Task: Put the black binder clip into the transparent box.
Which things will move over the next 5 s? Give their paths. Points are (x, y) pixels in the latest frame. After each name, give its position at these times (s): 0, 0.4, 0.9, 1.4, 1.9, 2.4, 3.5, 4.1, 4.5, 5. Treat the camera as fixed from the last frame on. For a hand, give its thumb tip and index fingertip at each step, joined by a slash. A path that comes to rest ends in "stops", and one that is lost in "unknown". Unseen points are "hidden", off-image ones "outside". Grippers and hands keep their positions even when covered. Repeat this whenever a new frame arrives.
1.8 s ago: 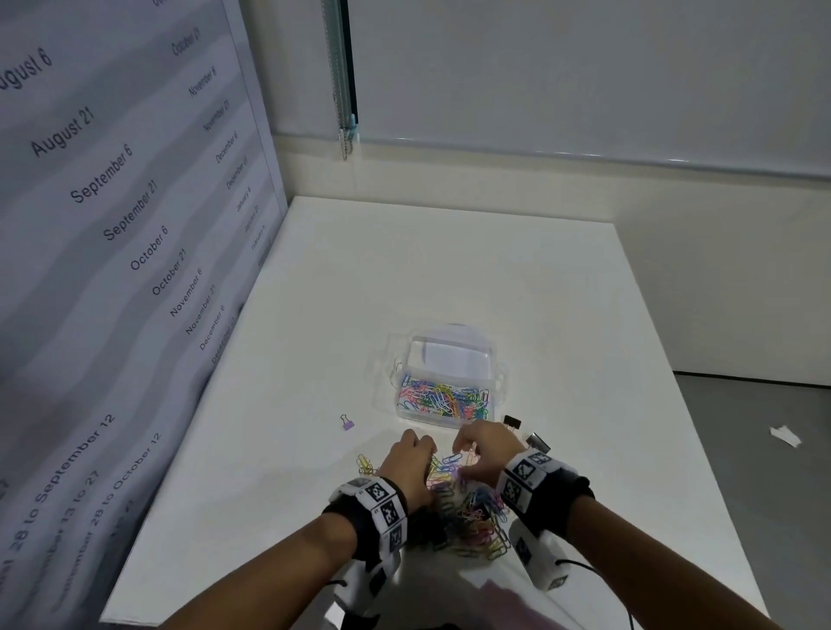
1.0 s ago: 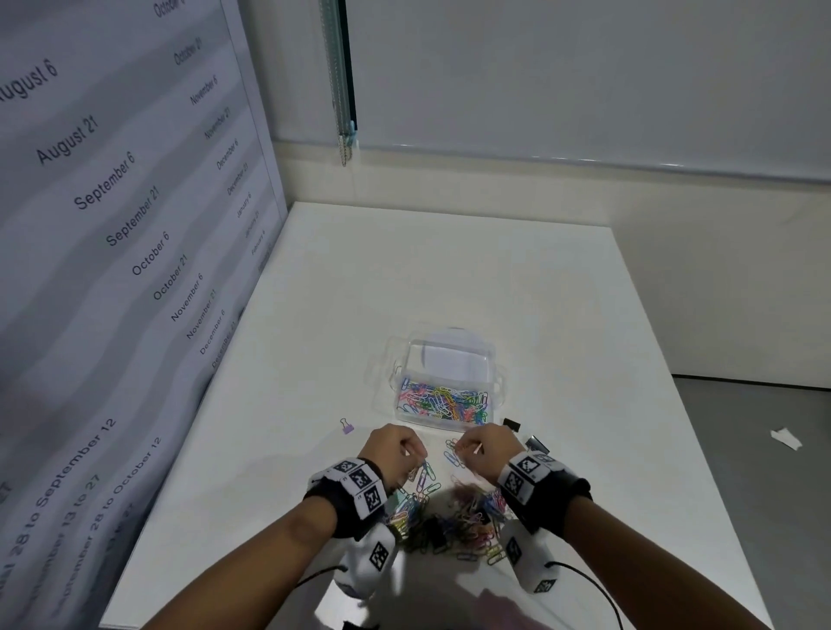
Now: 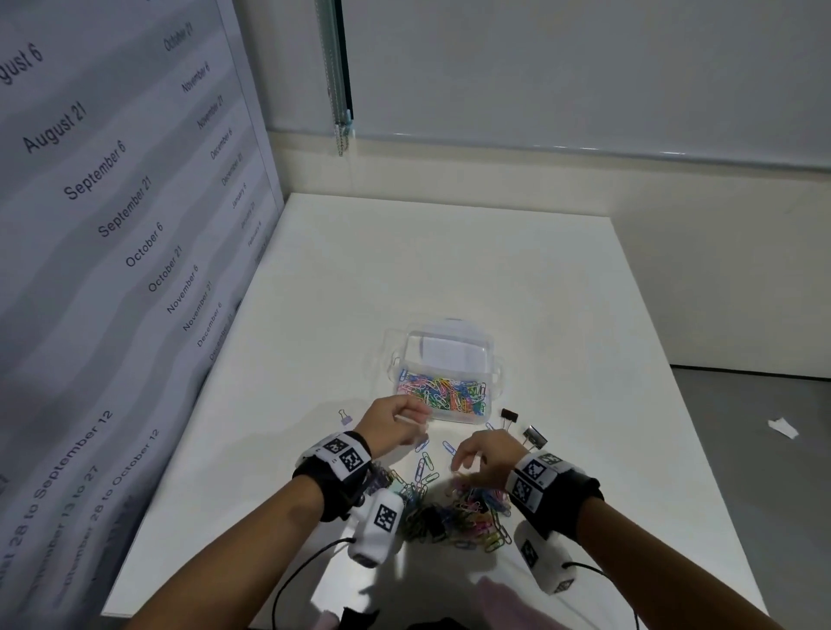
mint green binder clip: hidden (397, 490) (396, 484) (379, 444) (339, 436) hidden (331, 442) stops
left hand: (421, 431)/(431, 414) (395, 507)/(408, 481) (389, 494)/(407, 478) (385, 462)/(395, 443) (342, 452)/(352, 435) (360, 469)/(382, 436) (389, 450)/(393, 443) (429, 380)/(424, 382) (400, 392)/(407, 393) (379, 514)/(374, 478)
right hand: (462, 477)/(451, 469) (462, 477)/(460, 476) (480, 418)/(470, 417) (471, 442)/(456, 433) (469, 474)/(466, 469) (476, 469)/(472, 452) (448, 449)/(441, 448) (454, 443)/(442, 446) (430, 460)/(420, 439) (432, 468)/(412, 453)

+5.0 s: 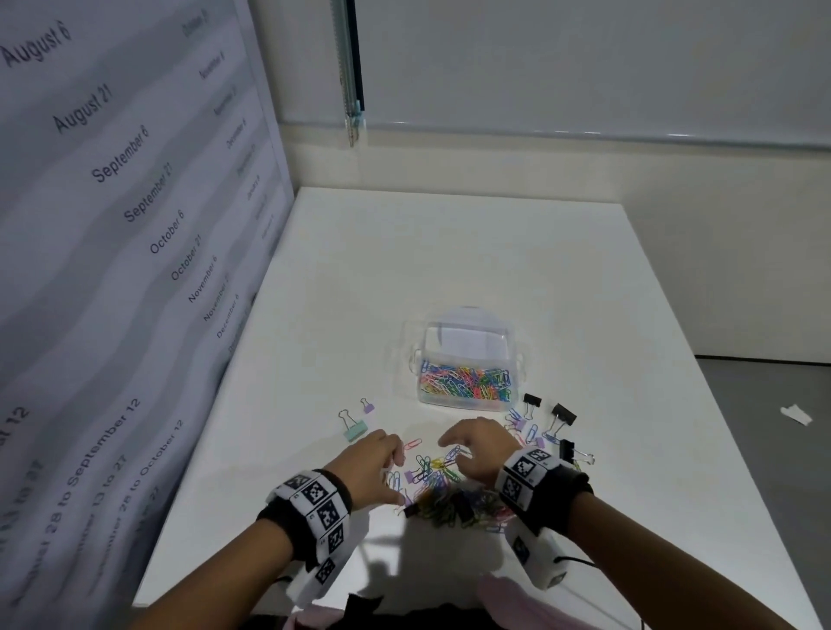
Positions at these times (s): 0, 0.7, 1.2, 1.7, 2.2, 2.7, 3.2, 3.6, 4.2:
left hand: (408, 500)/(400, 464) (422, 497)/(415, 469) (396, 482)/(402, 473) (447, 483)/(429, 422) (439, 446)/(447, 437) (427, 437)/(436, 432) (445, 371)/(447, 366) (434, 359)/(445, 362) (438, 505)/(440, 476)
right hand: (459, 454)/(437, 440) (444, 470)/(439, 461) (468, 462)/(458, 430) (478, 443)/(466, 444) (498, 381)/(481, 377) (463, 484)/(453, 429) (476, 445)/(470, 441) (499, 375)/(483, 370) (484, 483)/(478, 462)

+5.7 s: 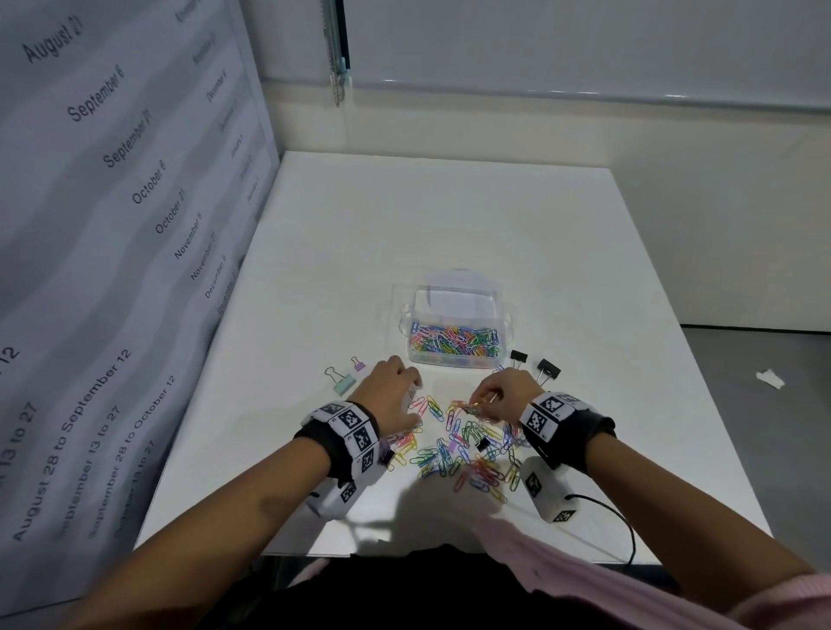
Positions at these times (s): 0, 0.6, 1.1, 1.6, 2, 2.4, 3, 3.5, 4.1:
left hand: (422, 417)/(418, 382) (433, 421)/(435, 409) (443, 440)/(438, 400) (430, 410)/(427, 411) (414, 380)/(425, 383) (427, 330)/(436, 326) (420, 363)/(425, 372) (421, 378)/(432, 373) (418, 432)/(421, 409)
right hand: (477, 408)/(473, 403) (473, 385)/(467, 390) (465, 439)/(463, 401) (476, 401)/(468, 398) (492, 333)/(470, 327) (471, 351)/(467, 357) (469, 365)/(478, 362) (465, 385)/(466, 362) (477, 384)/(471, 353)

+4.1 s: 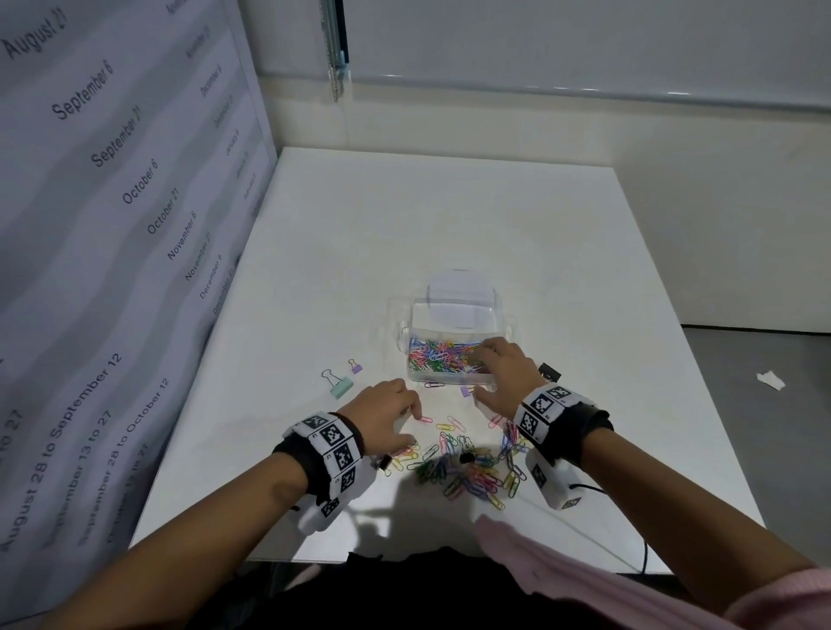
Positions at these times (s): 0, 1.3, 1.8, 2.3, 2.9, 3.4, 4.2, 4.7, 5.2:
left hand: (415, 438)/(419, 413) (426, 431)/(440, 422) (415, 385)/(434, 382) (422, 331)/(442, 329) (421, 395)/(435, 395) (421, 448)/(439, 402) (435, 428)/(439, 423) (420, 420)/(425, 421) (439, 450)/(437, 426)
right hand: (476, 389)/(470, 357) (481, 452)/(478, 443) (490, 382)/(484, 387) (492, 365)/(474, 369) (485, 415)/(470, 401) (485, 451)/(474, 421) (488, 430)/(473, 431) (474, 468)/(469, 431) (497, 419)/(484, 427)

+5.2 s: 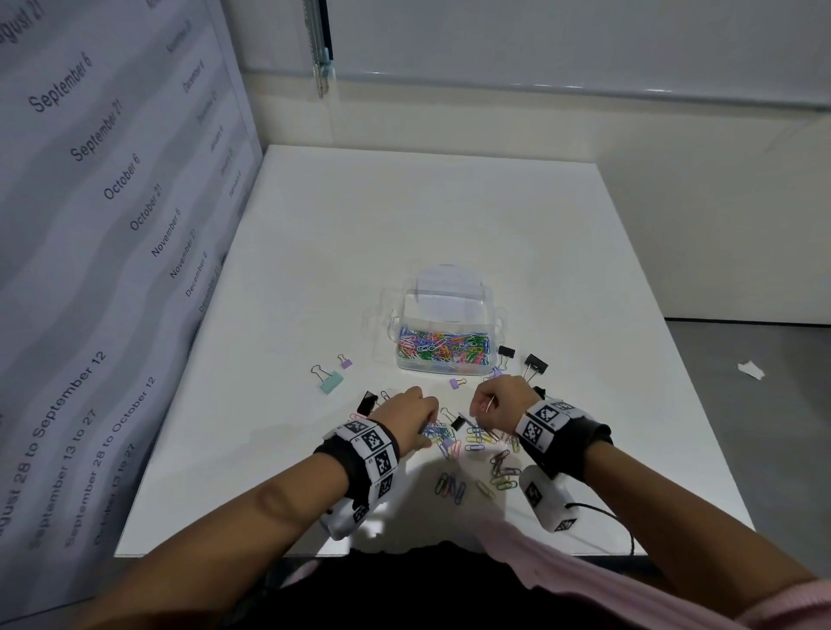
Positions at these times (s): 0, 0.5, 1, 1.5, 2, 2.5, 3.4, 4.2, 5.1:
small black binder clip: (458, 422) (458, 422) (458, 422) (458, 422) (458, 422) (458, 422) (459, 424) hidden (530, 418)
left hand: (430, 442)/(428, 418) (415, 419)/(420, 416) (418, 390)/(420, 388) (424, 352)/(425, 342) (415, 334)/(428, 332) (398, 344)/(414, 338) (377, 446)/(392, 431) (366, 464)/(368, 431) (372, 461)/(384, 437)
right hand: (486, 409)/(473, 418) (479, 341)/(459, 341) (470, 455)/(465, 395) (482, 420)/(473, 414) (481, 348)/(468, 349) (485, 331)/(462, 330) (466, 429)/(464, 418) (461, 445)/(461, 430) (555, 427)/(552, 418)

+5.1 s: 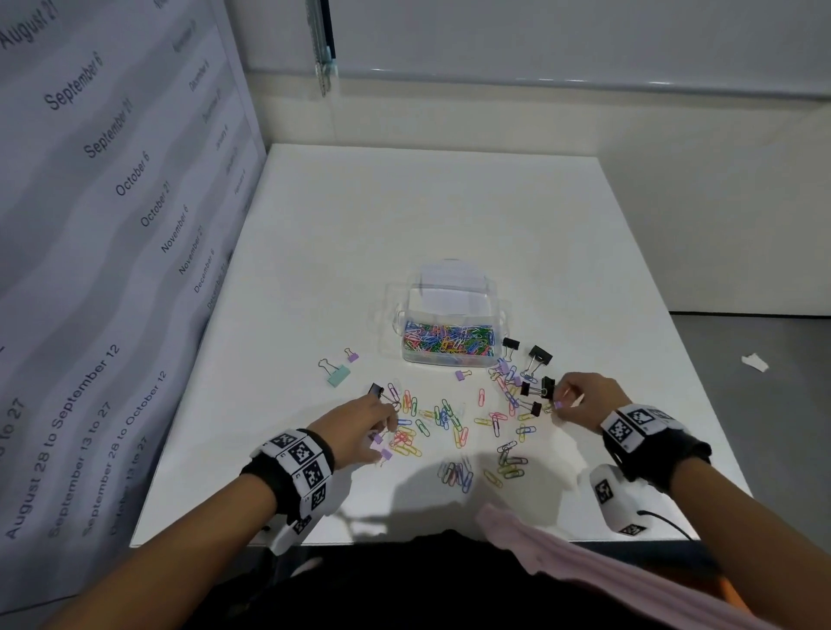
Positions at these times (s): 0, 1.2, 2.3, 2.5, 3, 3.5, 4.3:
bunch of colored paper clips: (435, 420) (435, 420) (451, 415) (452, 418) (443, 422) stops
left hand: (380, 451)/(392, 427) (413, 456)/(418, 422) (447, 453)/(442, 388) (447, 456)/(442, 397) (428, 402)/(429, 403) (410, 371)/(425, 375) (411, 356)/(420, 352)
right hand: (561, 415)/(558, 406) (477, 461)/(472, 457) (460, 434)/(467, 396) (450, 447)/(451, 393) (470, 400)/(465, 396) (478, 335)/(464, 334) (445, 406)/(433, 387)

